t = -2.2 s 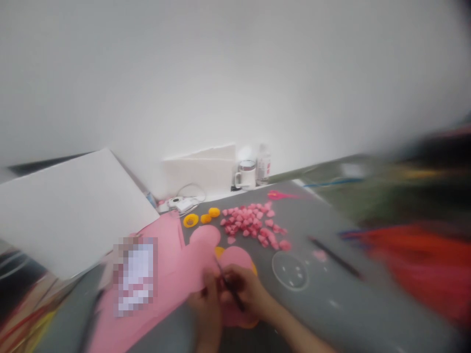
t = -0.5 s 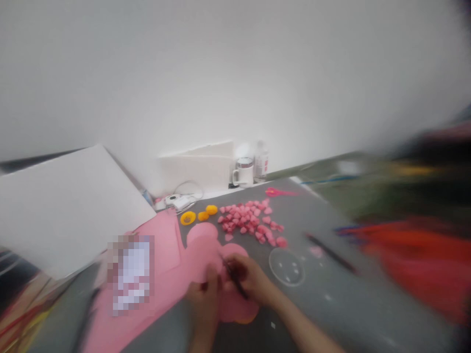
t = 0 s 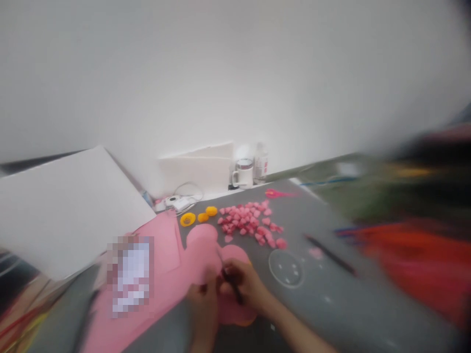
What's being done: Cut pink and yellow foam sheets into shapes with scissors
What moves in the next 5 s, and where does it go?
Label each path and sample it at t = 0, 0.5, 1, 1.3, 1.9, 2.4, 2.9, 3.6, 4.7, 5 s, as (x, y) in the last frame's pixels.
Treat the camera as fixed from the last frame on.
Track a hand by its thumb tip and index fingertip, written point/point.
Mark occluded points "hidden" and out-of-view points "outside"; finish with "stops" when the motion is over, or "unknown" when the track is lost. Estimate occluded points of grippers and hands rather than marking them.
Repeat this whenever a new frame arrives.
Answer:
left hand: (216, 266)/(220, 285) (219, 266)/(219, 284) (219, 267)/(219, 282) (216, 266)/(219, 280) (204, 267)/(210, 284) (214, 266)/(215, 287) (215, 268)/(214, 289) (214, 265)/(214, 283) (209, 264)/(212, 282) (208, 266)/(207, 283)
right hand: (217, 288)/(222, 280) (221, 287)/(225, 271) (221, 287)/(223, 268) (220, 286)/(224, 270) (220, 283)/(222, 273) (225, 284)/(226, 264) (224, 286)/(225, 264) (221, 282)/(224, 268) (226, 280)/(230, 265) (226, 286)/(230, 268)

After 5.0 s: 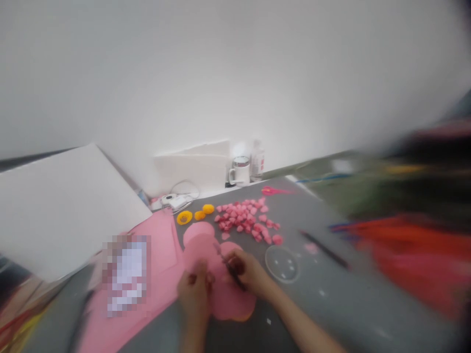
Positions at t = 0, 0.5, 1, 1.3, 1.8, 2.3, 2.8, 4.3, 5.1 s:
left hand: (205, 264)/(203, 281) (209, 264)/(208, 282) (213, 266)/(210, 283) (216, 266)/(211, 287) (210, 262)/(203, 280) (211, 264)/(208, 282) (212, 264)/(208, 283) (207, 261)/(204, 277) (212, 265)/(212, 273)

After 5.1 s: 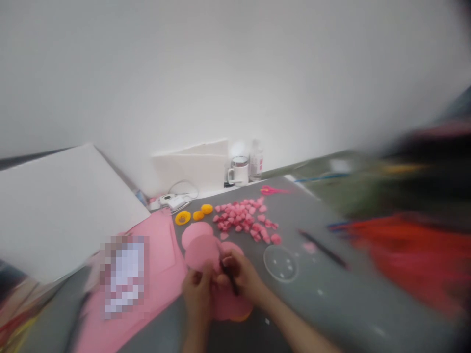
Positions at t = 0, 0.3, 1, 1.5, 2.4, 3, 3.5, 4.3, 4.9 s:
right hand: (214, 283)/(221, 266) (215, 285)/(222, 265) (223, 278)/(228, 263) (220, 282)/(225, 263) (215, 280)/(223, 266) (220, 282)/(226, 261) (222, 281)/(227, 265) (219, 279)/(223, 264) (225, 277)/(228, 260)

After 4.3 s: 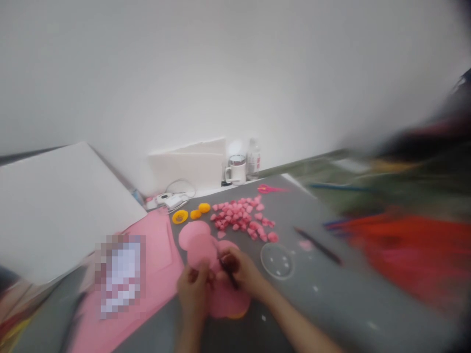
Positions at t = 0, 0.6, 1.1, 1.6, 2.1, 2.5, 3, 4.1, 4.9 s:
right hand: (215, 278)/(220, 262) (222, 275)/(225, 259) (220, 284)/(225, 267) (216, 284)/(219, 264) (213, 287)/(219, 267) (219, 279)/(221, 259) (220, 283)/(224, 265) (214, 282)/(221, 264) (214, 276)/(220, 264)

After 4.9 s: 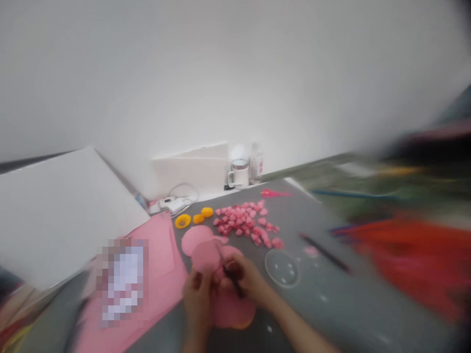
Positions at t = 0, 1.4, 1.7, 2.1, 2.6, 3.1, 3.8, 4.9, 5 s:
right hand: (219, 283)/(224, 271) (221, 285)/(224, 273) (219, 284)/(223, 271) (219, 286)/(221, 267) (220, 284)/(224, 271) (220, 287)/(223, 271) (221, 288)/(222, 269) (221, 293)/(224, 272) (223, 289)/(224, 267)

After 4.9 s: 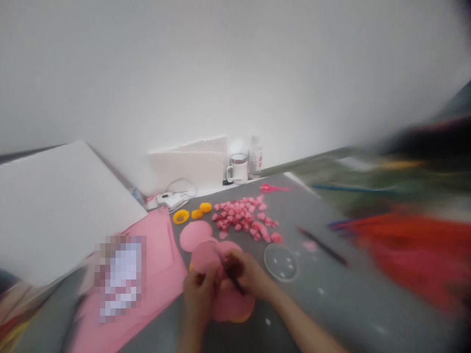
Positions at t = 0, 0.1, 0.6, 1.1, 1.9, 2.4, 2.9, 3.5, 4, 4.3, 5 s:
left hand: (215, 266)/(214, 280) (216, 267)/(214, 282) (210, 264)/(210, 275) (214, 265)/(212, 278) (204, 261)/(206, 271) (212, 264)/(212, 272) (209, 262)/(208, 276) (212, 263)/(207, 278) (210, 263)/(208, 275) (208, 262)/(206, 274) (205, 262)/(204, 278)

